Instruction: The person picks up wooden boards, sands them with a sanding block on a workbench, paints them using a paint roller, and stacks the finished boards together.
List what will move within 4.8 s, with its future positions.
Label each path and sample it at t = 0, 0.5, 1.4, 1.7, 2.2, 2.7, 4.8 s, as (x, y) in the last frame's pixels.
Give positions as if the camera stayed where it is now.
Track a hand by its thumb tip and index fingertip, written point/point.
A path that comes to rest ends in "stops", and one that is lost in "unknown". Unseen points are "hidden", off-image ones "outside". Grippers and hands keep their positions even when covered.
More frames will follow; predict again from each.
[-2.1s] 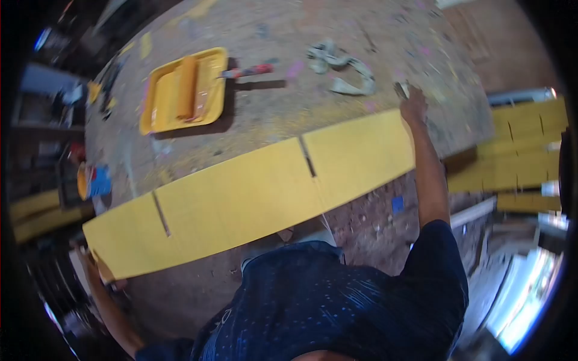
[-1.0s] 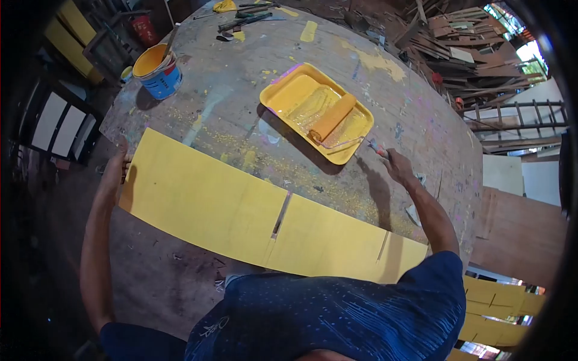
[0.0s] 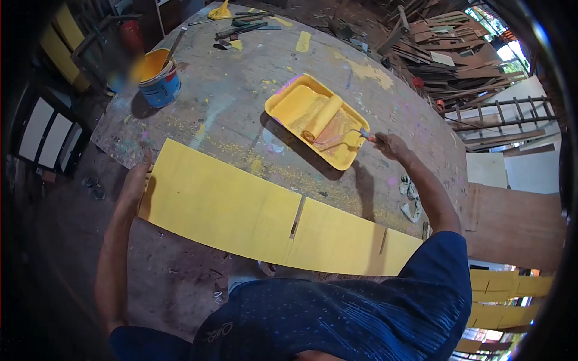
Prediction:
long yellow slotted board: (321, 236) (326, 243) (291, 232) (288, 239) (291, 238) hidden hidden
yellow paint roller: (322, 118) (409, 168) (434, 264) (436, 261) (432, 263) (429, 262) hidden
left hand: (146, 150)/(161, 173) (153, 162)/(163, 179) (141, 173)/(130, 171) (127, 188)/(114, 183) (133, 181)/(119, 175) unknown
right hand: (375, 145)/(377, 139) (453, 209)/(457, 200) (461, 268)/(463, 265) (462, 266)/(466, 263) (459, 268)/(463, 265) (456, 265)/(460, 263) unknown

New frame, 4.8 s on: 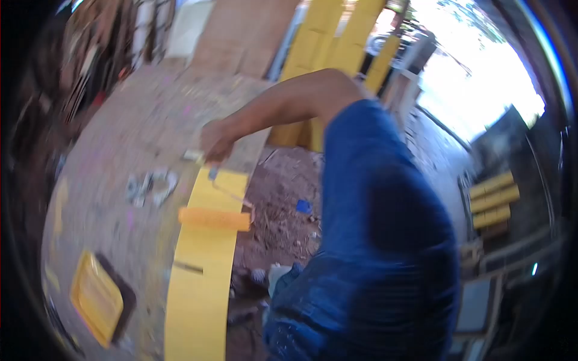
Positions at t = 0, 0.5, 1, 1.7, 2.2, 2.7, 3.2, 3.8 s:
long yellow slotted board: hidden (204, 316) (205, 314) (192, 329) (202, 335) (193, 328) (200, 351) outside
yellow paint roller: hidden (200, 286) (195, 303) (186, 301) outside (195, 300) outside hidden

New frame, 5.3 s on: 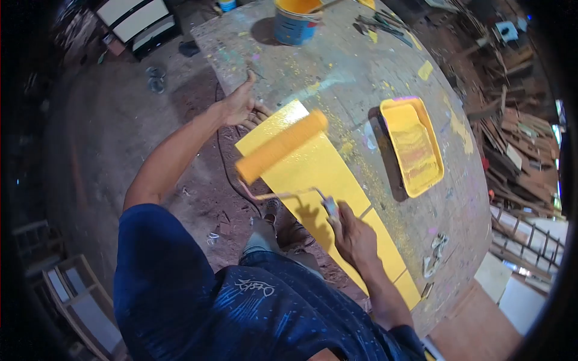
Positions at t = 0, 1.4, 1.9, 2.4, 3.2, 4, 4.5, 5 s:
long yellow slotted board: (375, 239) (340, 233) (355, 255) (362, 260) (422, 350) hidden hidden outside
yellow paint roller: (282, 147) (417, 323) (453, 229) (416, 149) (435, 179) stops
left hand: (248, 73)/(269, 117) (280, 72)/(258, 105) (275, 90)/(258, 130) (273, 93)/(264, 134) unknown
right hand: (332, 221)/(341, 207) (427, 344)/(429, 341) (446, 278)/(448, 273) (435, 194)/(437, 191) (407, 355)/(414, 358) outside unknown

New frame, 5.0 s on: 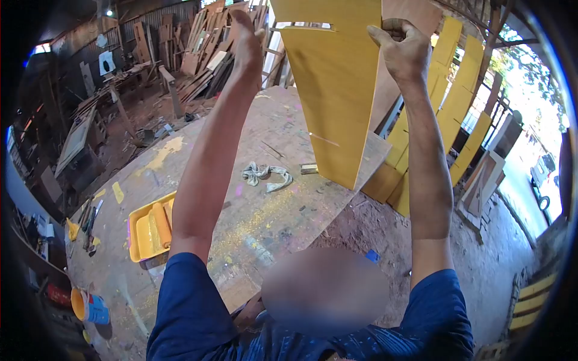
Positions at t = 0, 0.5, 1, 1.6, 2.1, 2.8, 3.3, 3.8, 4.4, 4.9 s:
long yellow slotted board: (332, 77) (356, 84) (456, 141) (535, 244) (544, 262) hidden hidden hidden hidden hidden
left hand: (233, 12)/(257, 24) outside/(293, 20) (490, 15)/(475, 57) (557, 194)/(548, 193) (555, 233)/(553, 233) unknown
right hand: (372, 28)/(381, 28) (403, 35)/(408, 33) (524, 108)/(522, 117) (555, 237)/(553, 239) unknown

